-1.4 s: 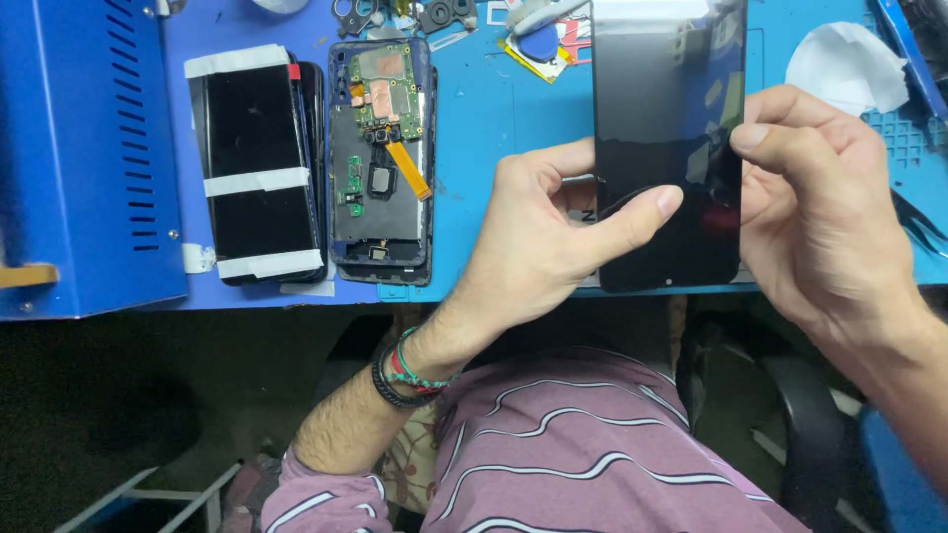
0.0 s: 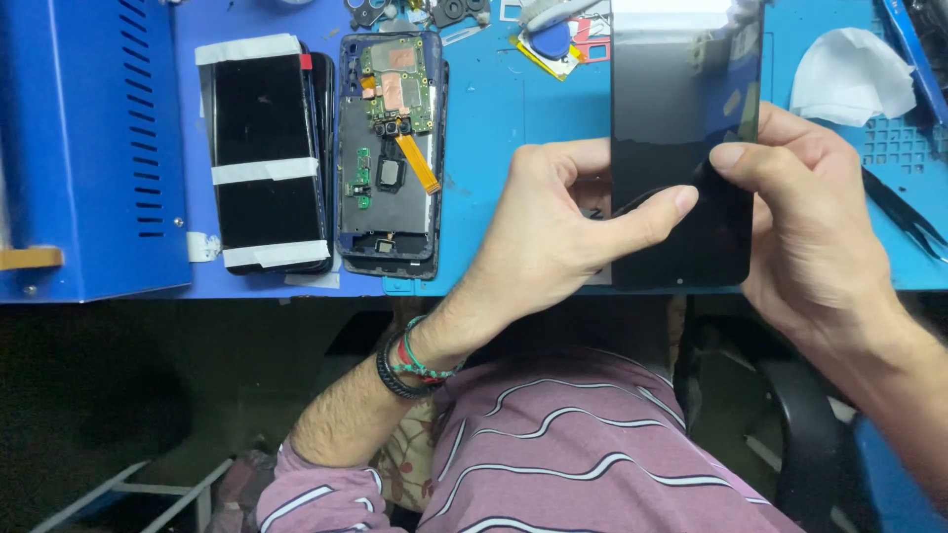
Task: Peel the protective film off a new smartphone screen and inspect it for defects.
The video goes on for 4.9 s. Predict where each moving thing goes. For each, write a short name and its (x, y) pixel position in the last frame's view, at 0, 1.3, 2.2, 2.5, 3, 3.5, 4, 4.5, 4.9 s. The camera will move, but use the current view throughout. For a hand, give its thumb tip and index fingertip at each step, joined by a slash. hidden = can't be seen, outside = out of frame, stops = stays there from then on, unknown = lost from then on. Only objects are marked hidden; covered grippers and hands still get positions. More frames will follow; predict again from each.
black smartphone screen panel: (684, 136) (700, 131) (710, 135) (707, 135) (707, 139) (705, 131) (721, 126) (709, 125) (698, 123)
left hand: (688, 200)/(693, 178) (687, 215)/(626, 253) (690, 225)/(641, 258) (686, 228)/(646, 258) (688, 236)/(614, 266) (686, 209)/(601, 247) (661, 140)/(653, 135) (649, 126)/(647, 118) (643, 122)/(642, 123)
right hand: (713, 156)/(689, 129) (711, 145)/(703, 141) (695, 147)/(700, 161) (689, 148)/(693, 156) (681, 151)/(692, 148) (700, 194)/(690, 162) (709, 190)/(702, 159) (687, 184)/(687, 137) (678, 180)/(683, 131)

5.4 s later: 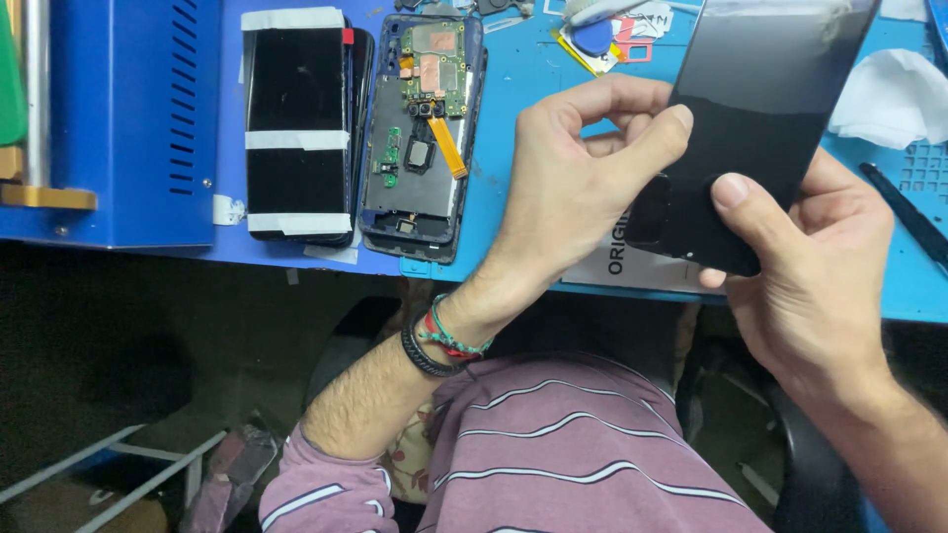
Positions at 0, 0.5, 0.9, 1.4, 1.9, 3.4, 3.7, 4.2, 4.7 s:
left hand: (684, 114)/(680, 110) (667, 109)/(669, 109) (661, 111)/(663, 110) (664, 113)/(664, 110) (667, 112)/(665, 109) (663, 100)/(666, 104) (663, 102)/(661, 105) (662, 98)/(664, 102) (660, 109)/(660, 111)

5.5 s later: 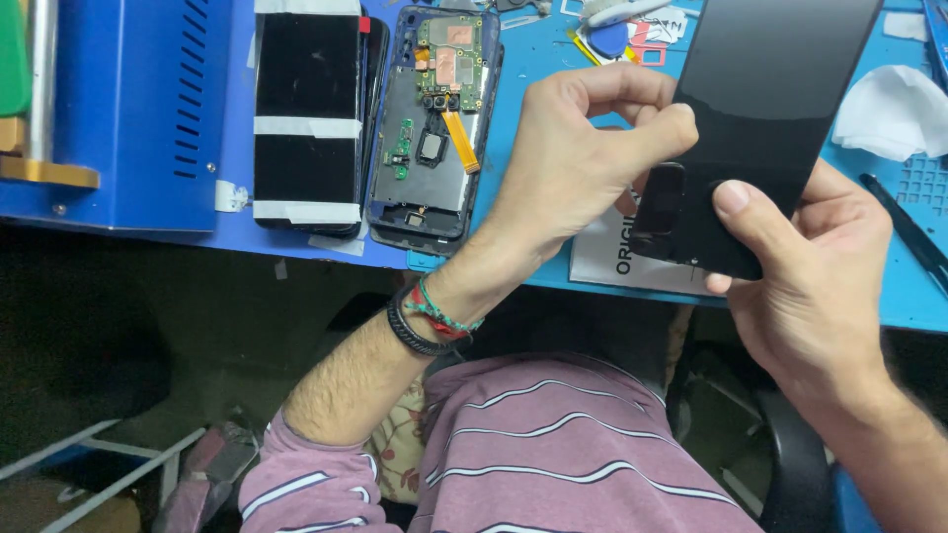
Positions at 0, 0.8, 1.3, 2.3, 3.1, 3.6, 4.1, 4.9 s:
left hand: (687, 121)/(684, 127) (697, 125)/(685, 141) (702, 130)/(690, 150) (733, 142)/(709, 157) (741, 164)/(733, 168) (739, 173)/(743, 150) (749, 174)/(750, 156) (749, 174)/(747, 156)
right hand: (718, 186)/(719, 152) (714, 189)/(719, 156) (712, 192)/(717, 148) (707, 196)/(716, 152) (777, 164)/(743, 125) (763, 150)/(759, 151) (777, 142)/(765, 144) (796, 132)/(767, 124)

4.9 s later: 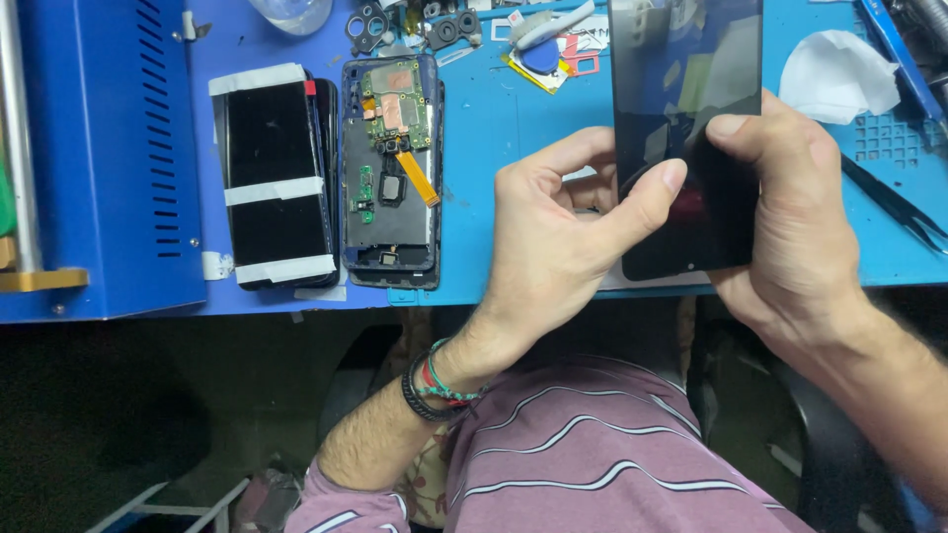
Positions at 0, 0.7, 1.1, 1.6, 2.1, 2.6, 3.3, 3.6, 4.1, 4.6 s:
left hand: (678, 173)/(677, 155) (680, 174)/(672, 168) (677, 173)/(666, 175) (680, 176)/(657, 192) (679, 177)/(671, 181) (677, 180)/(674, 169) (677, 182)/(668, 181) (678, 182)/(670, 179) (679, 181)/(670, 175) (679, 179)/(676, 153)
right hand: (721, 123)/(694, 118) (740, 119)/(734, 137) (759, 111)/(744, 121) (768, 107)/(746, 109) (765, 104)/(739, 105) (767, 101)/(747, 106) (768, 98)/(744, 101) (767, 99)/(745, 100) (760, 102)/(735, 100) (749, 106)/(733, 119)

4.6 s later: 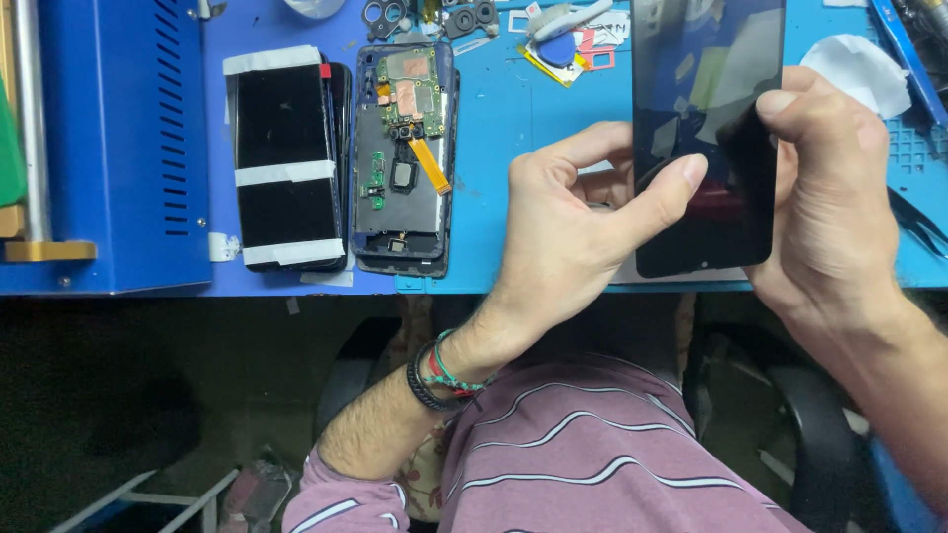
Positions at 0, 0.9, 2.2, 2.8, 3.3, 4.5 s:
left hand: (698, 171)/(693, 146) (695, 168)/(698, 143) (701, 180)/(700, 170) (702, 188)/(706, 179) (702, 188)/(688, 209) (639, 116)/(639, 118)
right hand: (768, 102)/(750, 114) (736, 116)/(716, 108) (704, 134)/(698, 142) (699, 140)/(691, 132) (694, 142)/(679, 119) (719, 179)/(722, 154)

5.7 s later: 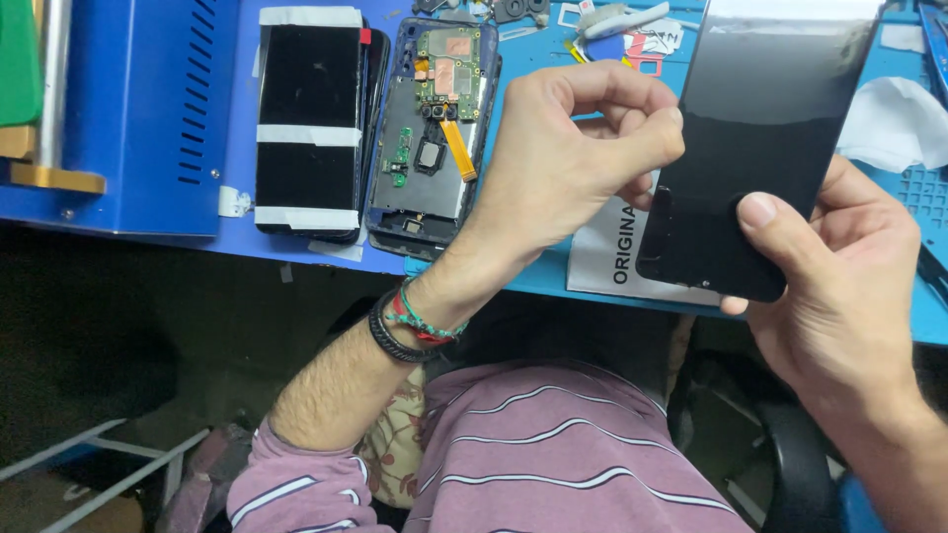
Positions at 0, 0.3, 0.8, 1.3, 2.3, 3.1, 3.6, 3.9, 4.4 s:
right hand: (744, 204)/(754, 167) (739, 201)/(749, 166) (741, 197)/(751, 155) (740, 199)/(749, 161) (730, 196)/(746, 148) (725, 196)/(739, 150) stops

